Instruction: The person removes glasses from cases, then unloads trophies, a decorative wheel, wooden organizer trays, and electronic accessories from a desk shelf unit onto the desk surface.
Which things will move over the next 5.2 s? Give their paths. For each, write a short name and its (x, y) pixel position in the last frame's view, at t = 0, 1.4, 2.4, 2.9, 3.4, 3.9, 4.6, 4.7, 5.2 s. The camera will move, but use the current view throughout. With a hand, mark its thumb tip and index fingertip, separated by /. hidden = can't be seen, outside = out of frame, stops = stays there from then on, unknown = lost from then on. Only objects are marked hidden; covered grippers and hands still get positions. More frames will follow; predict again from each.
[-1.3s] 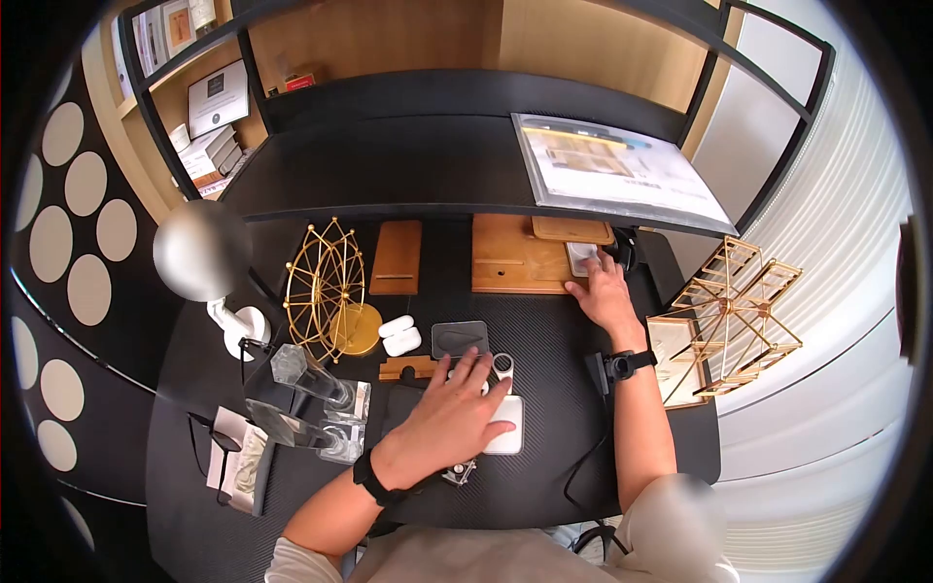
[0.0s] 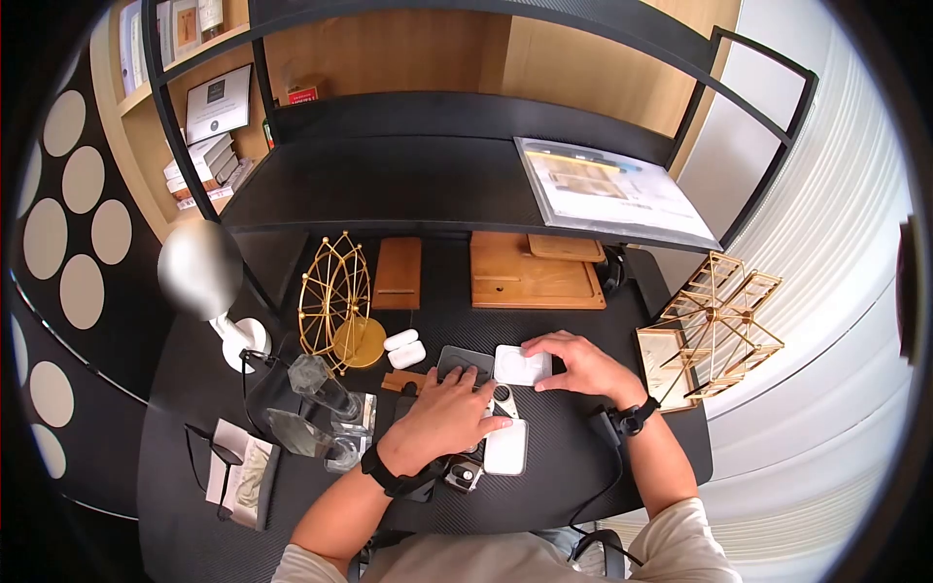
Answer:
small wooden tray: (566, 246) (482, 325) (485, 334) stops
large wooden board: hidden hidden hidden hidden (535, 261) (511, 277) (496, 289) stops
left hand: (505, 423)/(488, 384) (519, 439)/(506, 403) (534, 321)/(515, 292) (531, 323)/(515, 295) (534, 323)/(516, 295) (468, 297)/(438, 255) (504, 384)/(502, 348) (488, 408)/(495, 381) (464, 427)/(471, 409)
right hand: (539, 386)/(529, 355) (512, 346)/(502, 331) (565, 235)/(571, 221) (562, 240)/(567, 228) (560, 246)/(566, 234) (531, 284)/(535, 277) (523, 290)/(534, 276) (551, 282)/(565, 266) (604, 281)/(617, 264)

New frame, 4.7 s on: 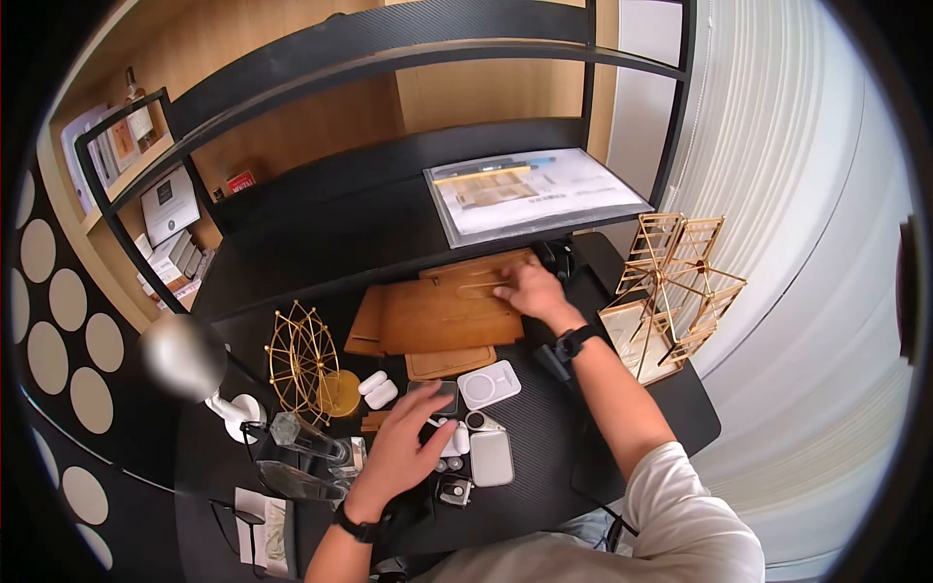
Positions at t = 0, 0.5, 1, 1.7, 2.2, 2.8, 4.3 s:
black headphones: (557, 261) (559, 257) (492, 364) (582, 404) (559, 391) (561, 380) (561, 380)
left hand: (449, 426)/(449, 399) (425, 447)/(427, 429) (436, 404)/(443, 383) (534, 369)/(547, 356) (532, 439)/(533, 396) (333, 528)/(337, 529) (296, 492)/(309, 510)
right hand: (496, 293)/(508, 273) (554, 276)/(564, 255) (529, 405)/(516, 366) (606, 445)/(580, 436) (615, 397)/(623, 388) (636, 372)/(640, 373) (547, 390)/(551, 393)

